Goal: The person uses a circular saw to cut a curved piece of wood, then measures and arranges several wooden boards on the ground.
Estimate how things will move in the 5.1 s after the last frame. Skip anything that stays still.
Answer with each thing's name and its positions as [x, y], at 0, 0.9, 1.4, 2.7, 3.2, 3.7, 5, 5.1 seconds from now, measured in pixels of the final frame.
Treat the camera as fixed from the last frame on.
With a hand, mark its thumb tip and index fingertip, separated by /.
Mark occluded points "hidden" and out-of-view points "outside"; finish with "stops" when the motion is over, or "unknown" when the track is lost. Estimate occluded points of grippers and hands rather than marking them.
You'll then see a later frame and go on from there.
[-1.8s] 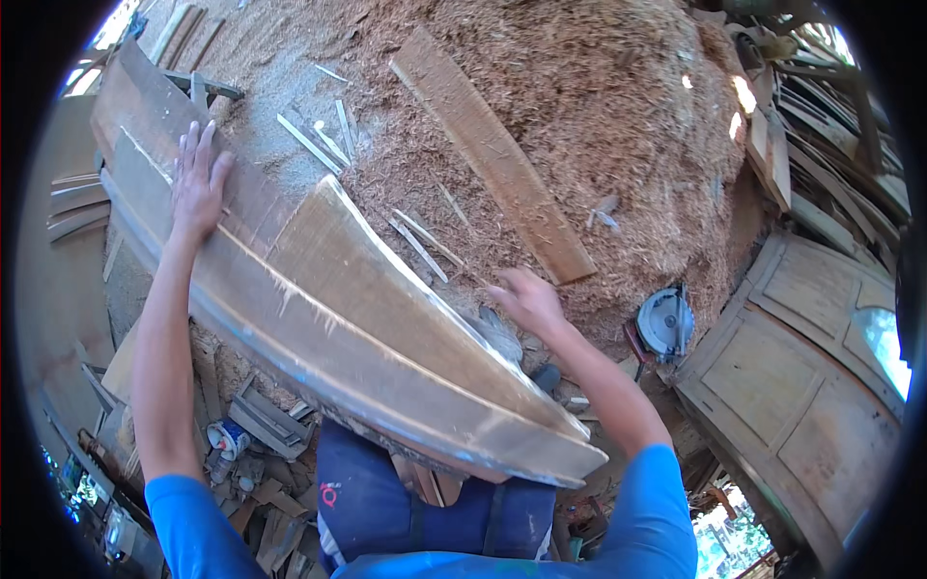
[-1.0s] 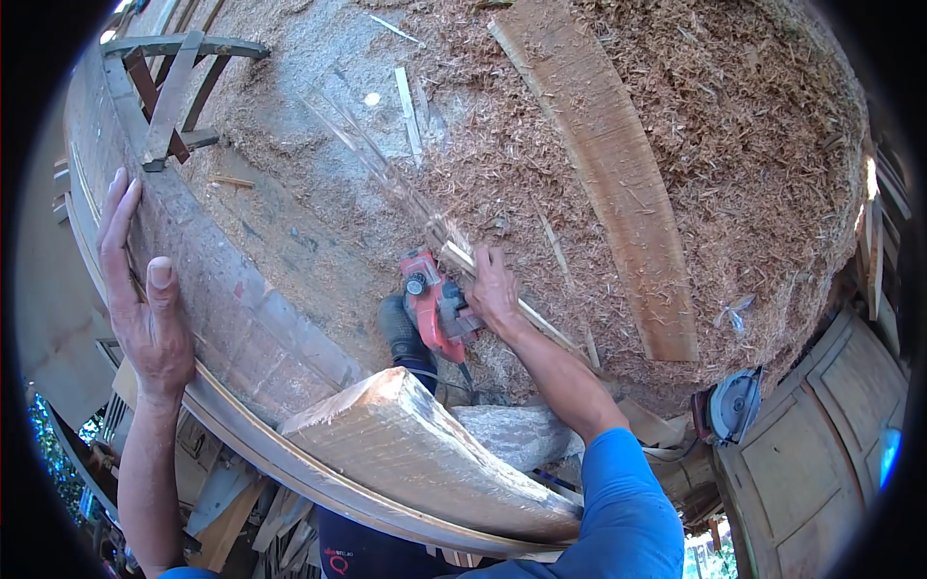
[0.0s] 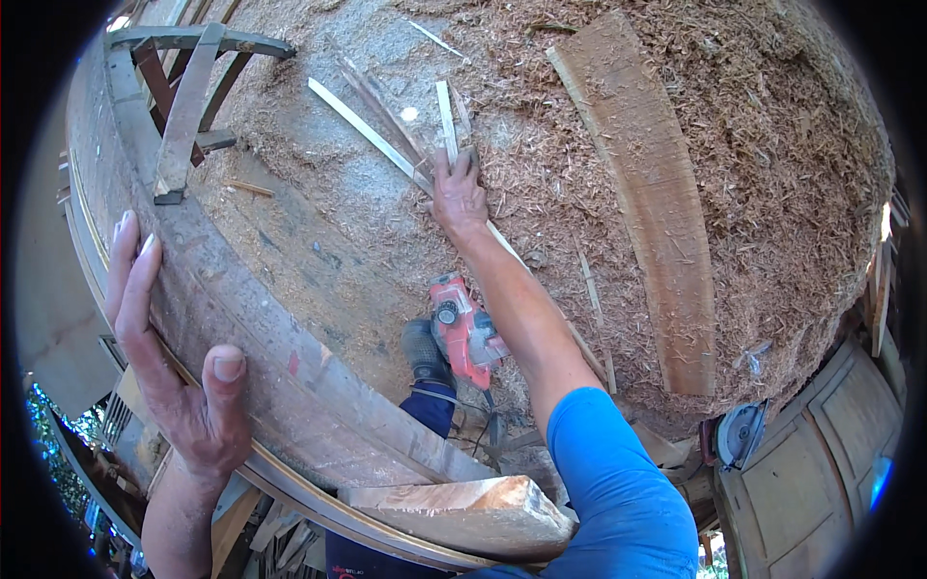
long plywood saw guide with blue-stained strip: [290, 485] [322, 504] [264, 490] [249, 349] [351, 495] [443, 474] [495, 507] [491, 500]
short thick yellowish wooden board: [471, 517] [471, 517] [471, 517] [471, 517] [555, 431] [547, 463] [601, 476] [598, 469]
bunch of thin wood offcut strips: [442, 188] [495, 260] [586, 300] hidden hidden hidden hidden hidden
left hand: [233, 358]/[146, 240] [215, 333]/[147, 226] [255, 317]/[172, 239] [344, 295]/[268, 196] [231, 295]/[166, 235] [365, 462]/[304, 444] [287, 381]/[233, 366] [298, 371]/[235, 365]
right hand: [439, 190]/[446, 157] [505, 290]/[526, 270] [583, 337]/[599, 328] [576, 7]/outside [644, 528]/[650, 508] [639, 527]/[643, 515] [636, 542]/[657, 530] [635, 538]/[654, 528]

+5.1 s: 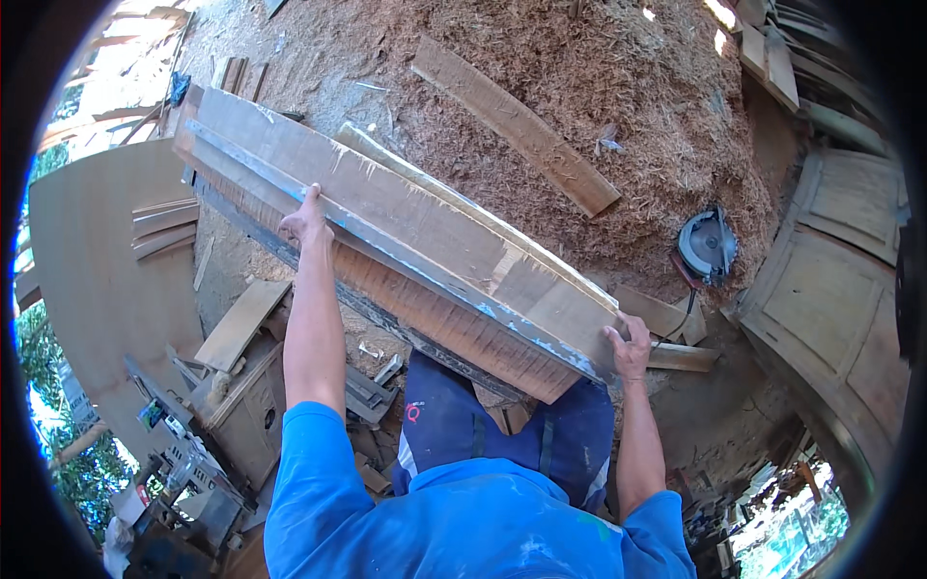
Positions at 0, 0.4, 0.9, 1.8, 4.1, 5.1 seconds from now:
circular saw with red motor housing: [704, 248] [704, 248] [704, 248] [704, 248] [714, 250] [659, 411]
long plywood saw guide with blue-stained strip: [406, 232] [402, 227] [406, 226] [426, 228] [468, 283] [485, 274]
short thick yellowish wooden board: [481, 217] [478, 214] [481, 215] [483, 220] [515, 259] hidden
left hand: [316, 185]/[288, 222] [319, 180]/[290, 221] [320, 178]/[289, 218] [430, 236]/[373, 204] [443, 260]/[396, 203] unknown
right hand: [606, 331]/[619, 313] [608, 329]/[619, 310] [606, 329]/[616, 311] [602, 328]/[611, 314] [686, 270]/[692, 255] [662, 447]/[676, 423]

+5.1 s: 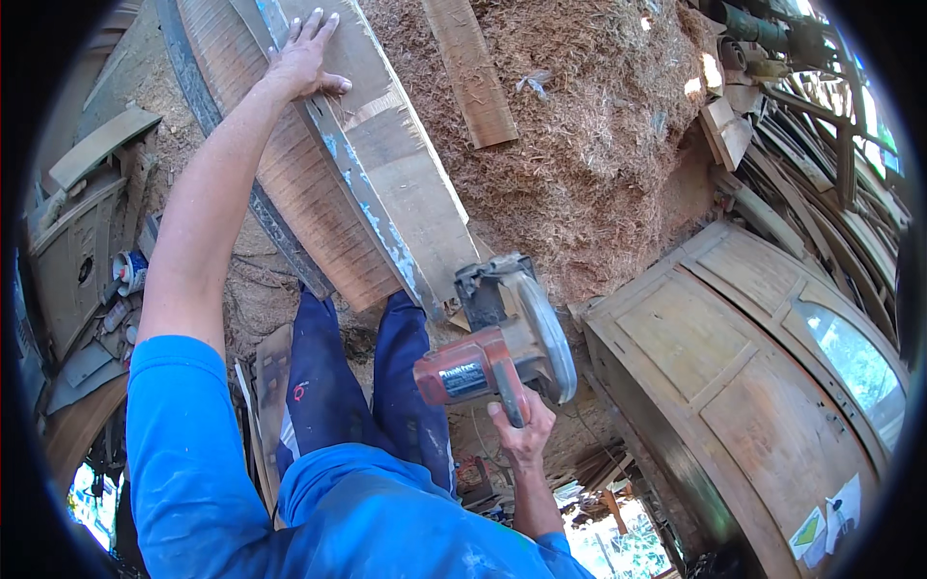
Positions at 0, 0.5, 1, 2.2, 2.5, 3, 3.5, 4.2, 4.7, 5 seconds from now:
circular saw with red motor housing: [503, 343] [468, 313] [456, 291] [436, 256] [434, 248] [431, 234] [426, 218] [411, 190] [399, 174] [394, 163]
long plywood saw guide with blue-stained strip: [352, 128] [361, 126] hidden [361, 113] [361, 110] [363, 105] [364, 99] [365, 89] [354, 77] [354, 67]
right hand: [491, 403]/[512, 379] [446, 383]/[479, 340] [436, 361]/[467, 316] [416, 332]/[449, 282] [412, 324]/[446, 274] [406, 308]/[443, 260] [396, 287]/[434, 237] [376, 251]/[410, 198] [362, 231]/[400, 179] [355, 219]/[395, 165]

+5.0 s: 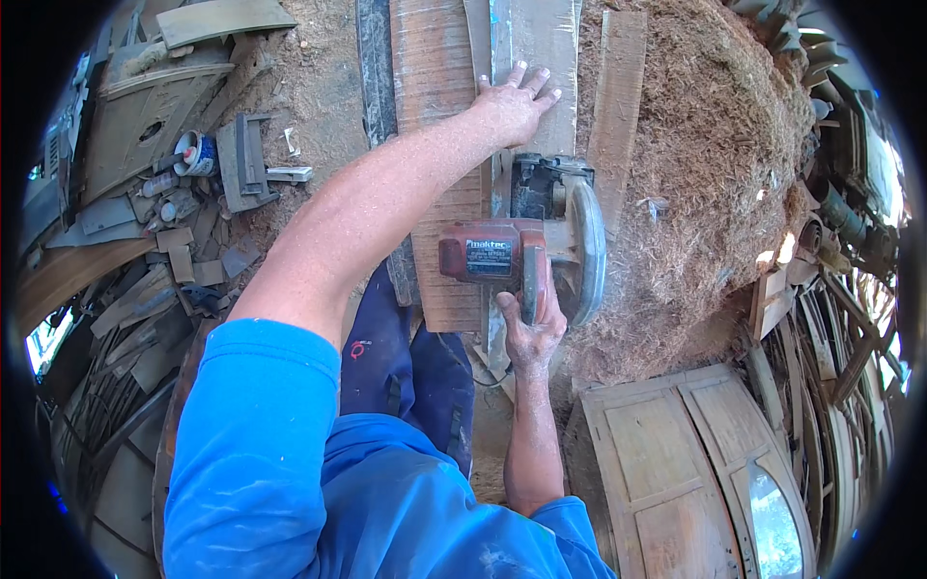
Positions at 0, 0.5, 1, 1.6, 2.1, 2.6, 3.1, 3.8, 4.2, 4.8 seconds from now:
circular saw with red motor housing: [533, 242] [536, 224] [535, 199] [538, 172] [542, 160] [540, 156] [542, 123] [539, 83] [522, 51] [541, 22]
long plywood saw guide with blue-stained strip: [543, 138] [546, 125] [541, 105] [540, 58] [537, 65] [540, 68] [539, 46] [536, 19] [520, 7] outside
left hand: [516, 124]/[558, 95] [500, 136]/[559, 95] [500, 138]/[559, 85] [505, 129]/[560, 74] [491, 95]/[502, 49] [511, 303]/[520, 289] [505, 299]/[510, 284] [509, 257]/[540, 267] [539, 301]/[551, 267] [528, 309]/[554, 276]
right hand: [499, 291]/[543, 257] [503, 275]/[545, 239] [505, 245]/[547, 207] [510, 215]/[553, 179] [514, 197]/[545, 168] [513, 189]/[548, 154] [515, 157]/[551, 120] [517, 113]/[544, 81] [519, 75]/[548, 40] [546, 42]/[558, 14]

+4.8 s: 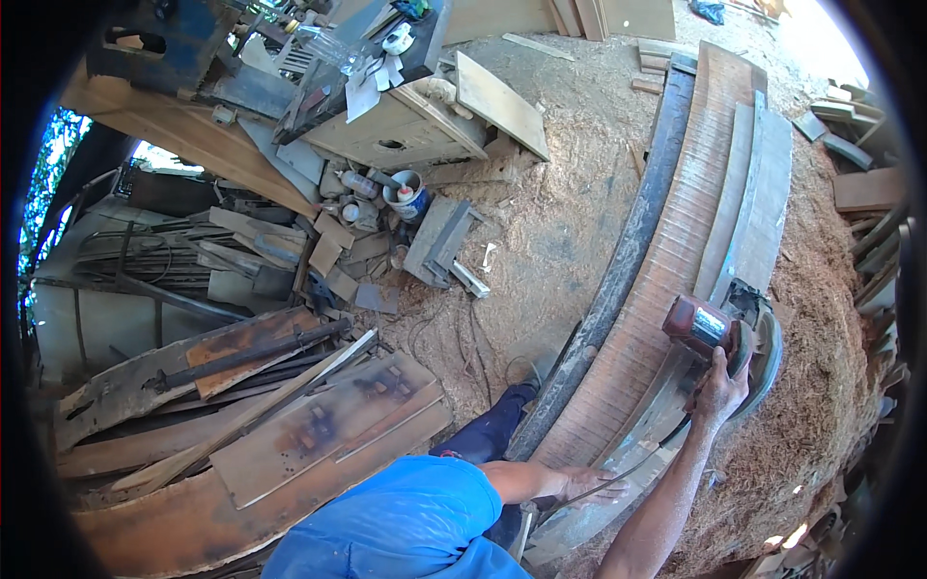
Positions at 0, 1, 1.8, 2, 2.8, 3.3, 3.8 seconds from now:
circular saw with red motor housing: [729, 333] [744, 301] [764, 308] [744, 405] [532, 565] [609, 560] [611, 562]
long plywood saw guide with blue-stained strip: [739, 268] [746, 245] [749, 252] [714, 301] [662, 392] [645, 393] [651, 402]
left hand: [582, 509]/[617, 497] [605, 485]/[623, 488] [608, 483]/[622, 481] [587, 500]/[615, 492] [639, 459]/[664, 444] [639, 460]/[663, 443] [638, 474]/[661, 451]
right hand: [723, 351]/[741, 331] [743, 309]/[759, 290] [758, 329]/[781, 307] [739, 430]/[755, 429] [545, 558]/[547, 554] [608, 544]/[612, 545] [616, 530]/[624, 531]

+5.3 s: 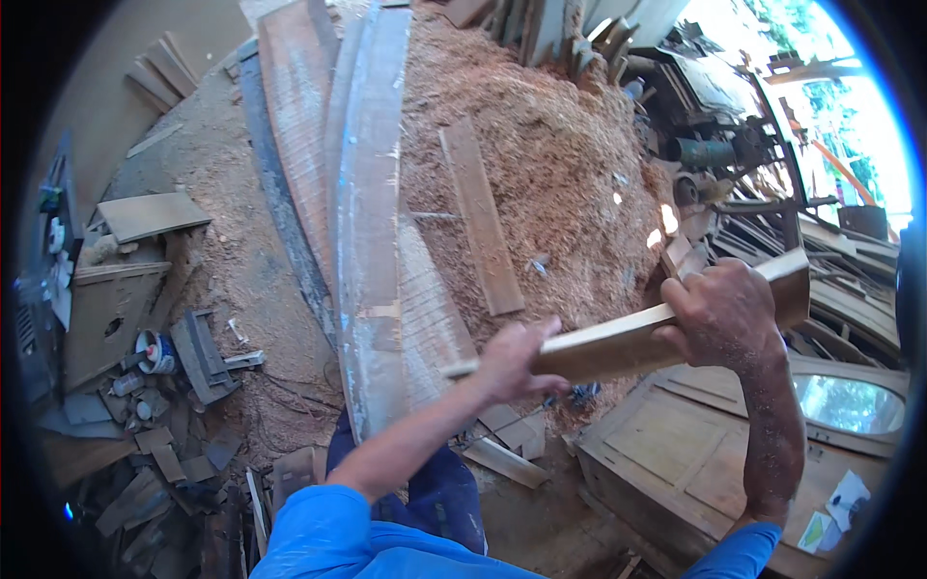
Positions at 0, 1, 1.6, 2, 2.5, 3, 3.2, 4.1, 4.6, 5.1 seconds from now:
long plywood saw guide with blue-stained strip: [369, 217] [373, 229] [355, 243] [395, 249] [412, 239] [419, 232] [419, 231] [422, 243] [430, 244] [444, 268]
short thick yellowish wooden board: [637, 340] [464, 306] [427, 257] [435, 261] [442, 244] [442, 246] [442, 244] [440, 256] [440, 260] [452, 269]
left hand: [559, 375]/[543, 325] [362, 341]/[331, 342] [350, 334]/[333, 339] [401, 304]/[374, 315] [417, 295]/[390, 307] [420, 297]/[388, 309] [418, 296]/[391, 310] [411, 293]/[377, 306] [414, 293]/[376, 303] [415, 281]/[408, 226]
right hand: [669, 341]/[681, 302] [507, 358]/[506, 364] [469, 299]/[472, 301] [491, 315]/[499, 309] [482, 377]/[492, 367] stops

